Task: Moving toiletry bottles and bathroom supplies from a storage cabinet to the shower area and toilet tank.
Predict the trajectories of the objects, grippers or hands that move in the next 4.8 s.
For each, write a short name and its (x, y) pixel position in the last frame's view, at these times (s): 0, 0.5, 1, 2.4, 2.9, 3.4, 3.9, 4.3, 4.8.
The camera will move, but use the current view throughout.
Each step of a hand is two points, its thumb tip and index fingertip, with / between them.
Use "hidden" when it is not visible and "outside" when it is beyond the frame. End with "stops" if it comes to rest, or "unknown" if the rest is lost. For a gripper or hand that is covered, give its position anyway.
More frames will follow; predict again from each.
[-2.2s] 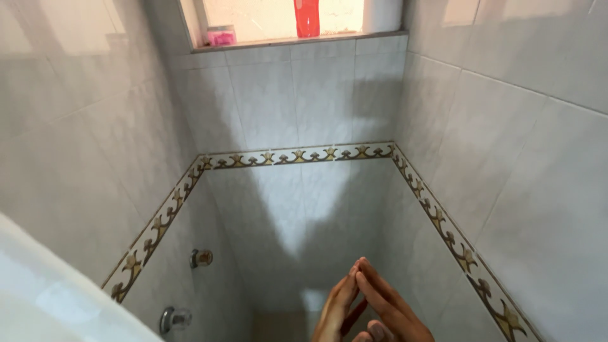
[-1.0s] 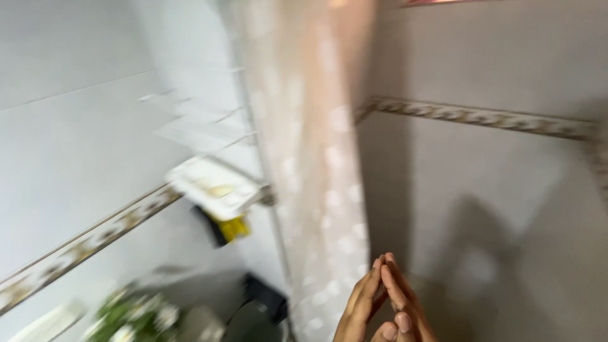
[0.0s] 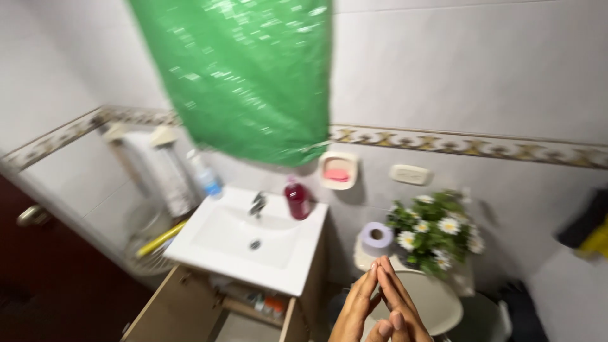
left hand: (388, 323)/(377, 267) outside/(270, 292) (167, 326)/(179, 287) (108, 276)/(139, 252) (154, 301)/(176, 282) (197, 320)/(211, 304) (214, 328)/(225, 312) (218, 329)/(230, 313) (240, 304)/(241, 289)
right hand: (396, 316)/(379, 271) (291, 334)/(274, 299) (182, 318)/(183, 292) (142, 281)/(163, 260) (173, 306)/(190, 286) (208, 324)/(219, 307) (227, 329)/(234, 314) (229, 323)/(238, 310) (241, 304)/(250, 295)

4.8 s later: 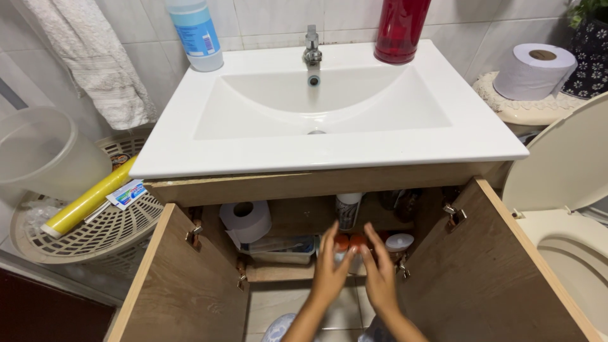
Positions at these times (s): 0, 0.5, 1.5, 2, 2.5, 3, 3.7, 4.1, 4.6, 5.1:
white bottle with gray label and black cap: (348, 211) (347, 214) (350, 248) (355, 246) (451, 163) outside hidden hidden hidden hidden
left hand: (353, 249)/(337, 224) (347, 235)/(341, 240) (344, 267)/(340, 236) (354, 258)/(346, 229) unknown
right hand: (364, 247)/(366, 226) (349, 220)/(355, 221) (345, 259)/(362, 232) (351, 259)/(369, 231) unknown

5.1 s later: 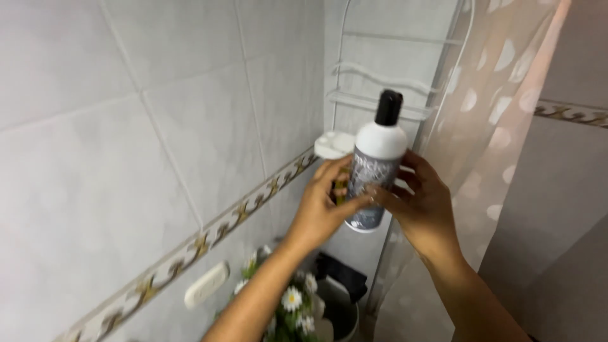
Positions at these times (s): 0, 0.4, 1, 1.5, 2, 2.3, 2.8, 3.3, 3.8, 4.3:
white bottle with gray label and black cap: (375, 167) (354, 64) (357, 5) (356, 23) (349, 52) (348, 54) (345, 53) (350, 55) stops
left hand: (370, 200)/(354, 158) (343, 76)/(333, 45) (343, 14)/outside (343, 24)/(339, 6) (340, 49)/(333, 35) (340, 53)/(335, 36) (341, 44)/(332, 29) (337, 65)/(328, 42) (348, 196)/(334, 165) outside
right hand: (365, 192)/(394, 152) (328, 67)/(359, 37) (335, 7)/outside (335, 22)/(357, 2) (333, 43)/(359, 31) (333, 45)/(358, 33) (331, 45)/(357, 31) (337, 60)/(353, 41) (367, 173)/(351, 148) outside/(337, 339)

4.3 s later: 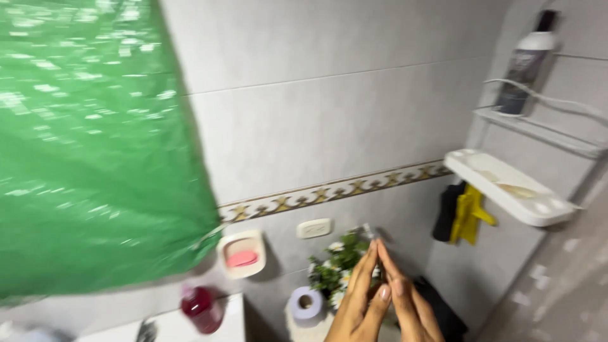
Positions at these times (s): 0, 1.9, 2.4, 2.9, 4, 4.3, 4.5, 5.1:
left hand: (383, 299)/(371, 259) outside outside outside outside outside outside outside

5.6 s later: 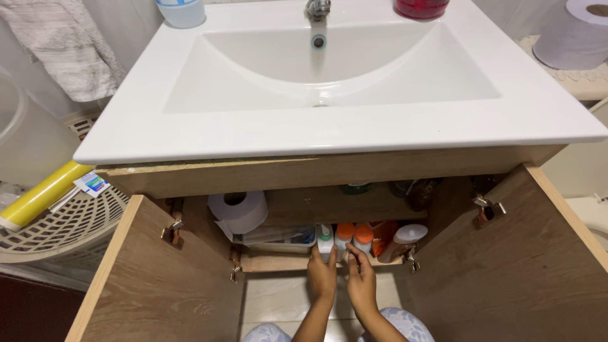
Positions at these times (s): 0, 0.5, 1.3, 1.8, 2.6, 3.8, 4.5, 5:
white and green CeraVe pump bottle: (325, 240) (325, 248) (318, 282) (314, 288) (313, 290) (300, 289) (305, 219) outside
orange shampoo bottle with translucent cap: (403, 243) (403, 243) (403, 243) (403, 243) (387, 247) (377, 268) (397, 215) outside
left hand: (334, 246)/(319, 244) (333, 254)/(316, 249) (306, 274)/(302, 261) (320, 293)/(311, 278) (320, 296)/(312, 280) (305, 297)/(300, 280) (316, 233)/(311, 210) unknown
right hand: (352, 256)/(347, 244) (350, 262)/(347, 248) (326, 282)/(325, 260) (325, 290)/(325, 266) (401, 253)/(398, 229) (367, 278)/(371, 259) (374, 237)/(387, 215) outside

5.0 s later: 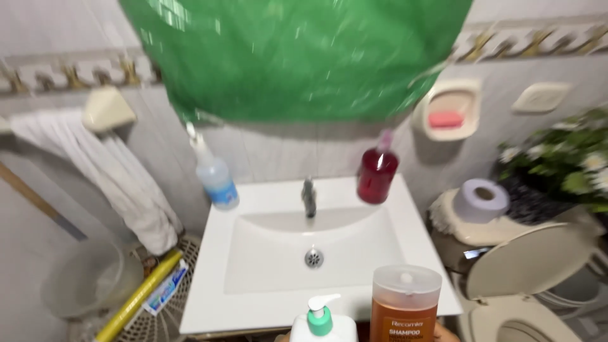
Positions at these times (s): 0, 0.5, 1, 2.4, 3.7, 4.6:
orange shampoo bottle with translucent cap: (405, 314) outside outside hidden hidden hidden
right hand: (386, 337)/(396, 303) outside outside unknown

